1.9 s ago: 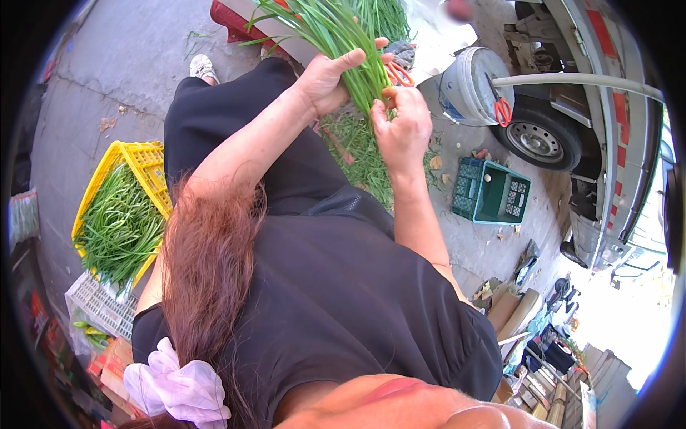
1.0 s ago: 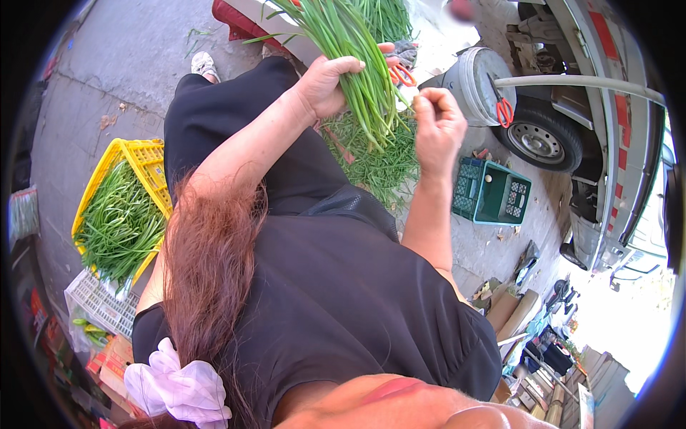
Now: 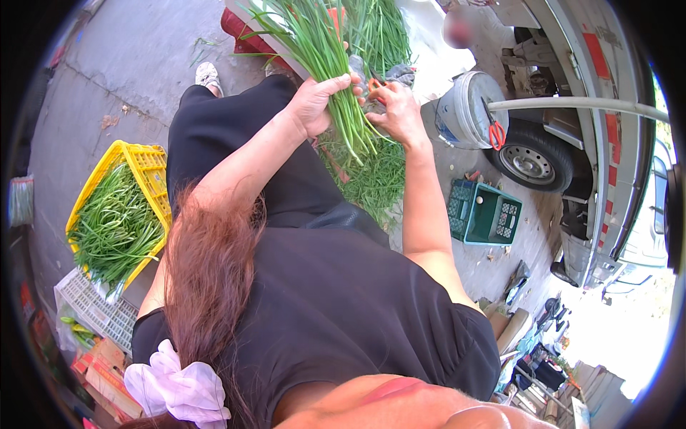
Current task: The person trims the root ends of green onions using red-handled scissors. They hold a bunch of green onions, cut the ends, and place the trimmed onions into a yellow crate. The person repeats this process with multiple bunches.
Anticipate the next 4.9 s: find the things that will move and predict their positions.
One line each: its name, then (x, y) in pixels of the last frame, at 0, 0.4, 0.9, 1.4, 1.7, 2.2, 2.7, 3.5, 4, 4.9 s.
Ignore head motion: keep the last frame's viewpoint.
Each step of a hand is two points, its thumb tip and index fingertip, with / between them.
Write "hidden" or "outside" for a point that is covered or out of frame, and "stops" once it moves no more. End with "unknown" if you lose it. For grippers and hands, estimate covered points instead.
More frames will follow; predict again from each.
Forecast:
bunch of green onions: (327, 66) (335, 68) (342, 62) (340, 65) (343, 59) (347, 55) (345, 63) (347, 80) (357, 61) (358, 83)
left hand: (347, 76)/(352, 62) (359, 90)/(357, 65) (380, 111)/(376, 91) (375, 113)/(374, 92) (375, 113)/(373, 92) (375, 118)/(374, 95) (369, 118)/(368, 95) (365, 122)/(368, 118) (371, 126)/(375, 108) (367, 120)/(373, 124)
right hand: (373, 106)/(379, 99) (375, 89)/(385, 84) (346, 74)/(349, 65) (359, 74)/(356, 67) (344, 81)/(349, 75) (344, 80)/(352, 78) (341, 86)/(345, 86) (404, 105)/(402, 108) (361, 86)/(361, 78) (436, 124)/(435, 119)

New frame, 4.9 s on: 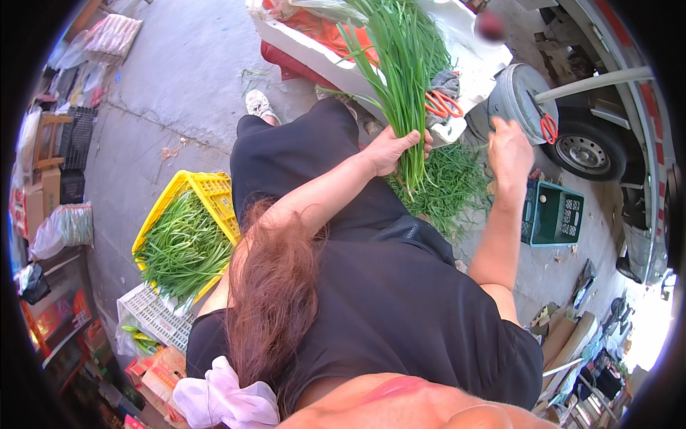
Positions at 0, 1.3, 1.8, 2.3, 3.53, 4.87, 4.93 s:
left hand: (419, 132)/(426, 135) (427, 147)/(433, 148) (423, 141)/(432, 143) stops
right hand: (485, 127)/(484, 122) (417, 68)/(421, 68) (438, 83)/(440, 79) (440, 109)/(441, 106) (449, 65)/(440, 58) (460, 51)/(461, 57) (465, 53)/(467, 62)

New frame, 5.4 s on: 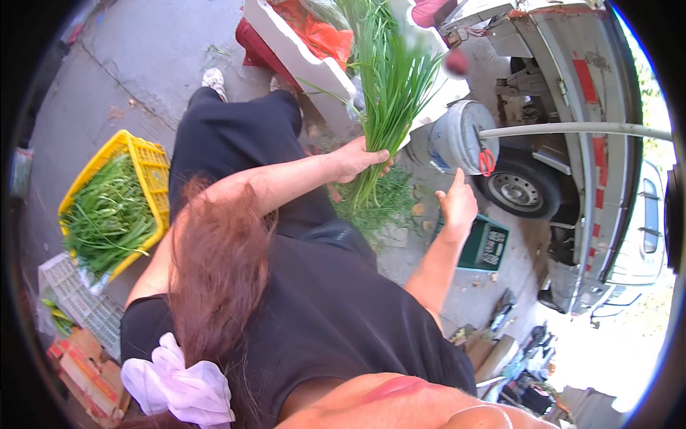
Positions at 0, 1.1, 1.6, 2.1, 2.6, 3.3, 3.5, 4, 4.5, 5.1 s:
bunch of green onions: (390, 107) (365, 76) (312, 71) (325, 79) (344, 87) (396, 83) (404, 119) (399, 129) (389, 124) (384, 109)
grey cloth rag: (402, 102) (402, 102) (375, 114) (394, 123) (388, 113) (413, 134) stops
left hand: (390, 154)/(393, 155) (377, 73)/(385, 84) (284, 17)/(303, 24) (303, 26)/(320, 34) (333, 40)/(345, 48) (424, 99)/(411, 93) (403, 99)/(403, 108) (406, 136)/(412, 144) (401, 154)/(407, 141) (396, 131)/(400, 124)
right hand: (455, 181)/(462, 164) (440, 175)/(449, 160) (384, 118)/(384, 116) (421, 144)/(416, 148) (403, 131)/(409, 121) (375, 141)/(411, 118) (390, 159)/(388, 149) (398, 162)/(387, 154) (410, 135)/(414, 135) (432, 163)/(436, 166)

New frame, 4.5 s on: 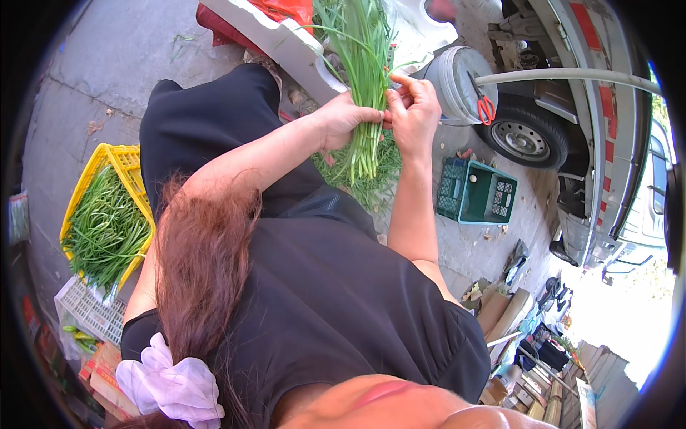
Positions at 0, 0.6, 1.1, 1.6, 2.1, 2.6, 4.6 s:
bunch of green onions: (367, 80) (359, 65) (350, 57) (347, 60) (339, 59) (337, 60) (338, 50)
left hand: (385, 112)/(391, 97) (376, 86)/(380, 79) (372, 71)/(375, 58) (367, 80)/(371, 77) (359, 75)/(364, 66) (358, 76)/(359, 50) (347, 53)/(351, 28)
right hand: (393, 90)/(397, 89) (423, 118)/(428, 121) (373, 116)/(375, 112) (400, 108)/(404, 112) (381, 116)/(386, 122) (410, 112)/(410, 117) (411, 135)/(418, 138)

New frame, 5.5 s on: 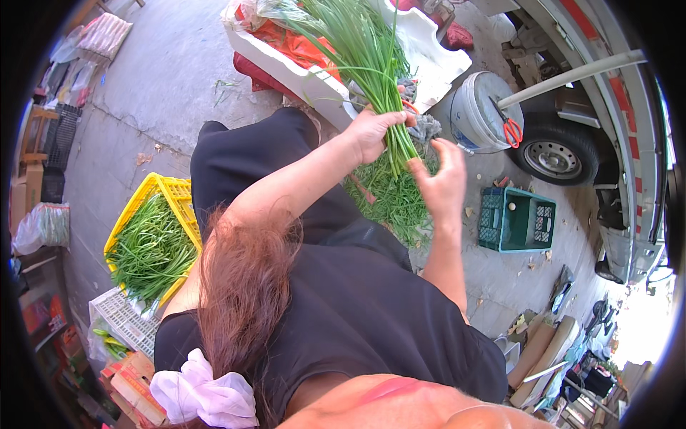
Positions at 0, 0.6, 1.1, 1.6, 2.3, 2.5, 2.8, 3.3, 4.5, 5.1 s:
bunch of green onions: (378, 80) (394, 104) (385, 120) (381, 121) (380, 121) (386, 123) (387, 127) (376, 123) (376, 119) (392, 120)
left hand: (403, 115)/(401, 90) (379, 109)/(396, 124) (382, 137)/(393, 155) (381, 143)/(399, 148) (393, 168)/(402, 153) (392, 168)/(404, 153) (382, 157)/(403, 155) (393, 166)/(403, 147) (388, 159)/(397, 149) (386, 179)/(393, 168)
right hand: (409, 160)/(435, 143) (394, 148)/(386, 144) (393, 155)/(374, 163) (385, 159)/(400, 155) (392, 156)/(424, 144) (400, 150)/(421, 137) (411, 149)/(420, 137) (387, 159)/(389, 152) (395, 163)/(400, 164) (400, 133)/(421, 126)

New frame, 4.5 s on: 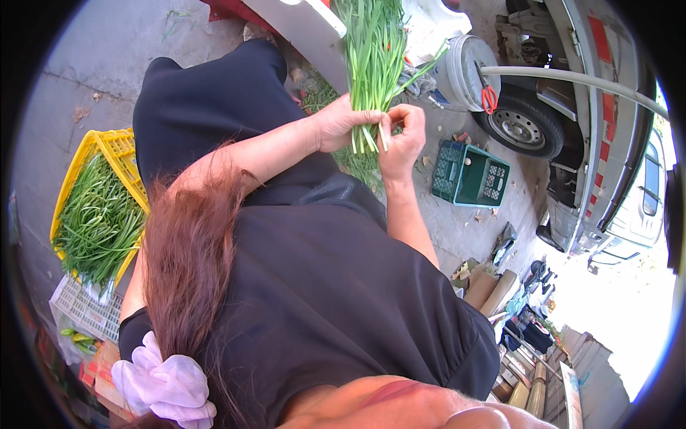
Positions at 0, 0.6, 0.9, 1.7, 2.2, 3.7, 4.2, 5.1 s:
bunch of green onions: (374, 66) (391, 70) (398, 76) outside (55, 202) (107, 232) (102, 219) (102, 219)
left hand: (383, 113)/(390, 101) (374, 132)/(381, 121) (373, 136)/(380, 126) outside (36, 226)/(35, 221) (115, 230)/(121, 231) (115, 231)/(115, 252) (94, 244)/(93, 257)
right hand: (386, 116)/(392, 119) (398, 86)/(417, 82) (410, 99)/(422, 89) (428, 96)/(427, 88) (407, 70)/(399, 67) (376, 52)/(372, 49) (373, 51)/(367, 50) (401, 55)/(394, 54)

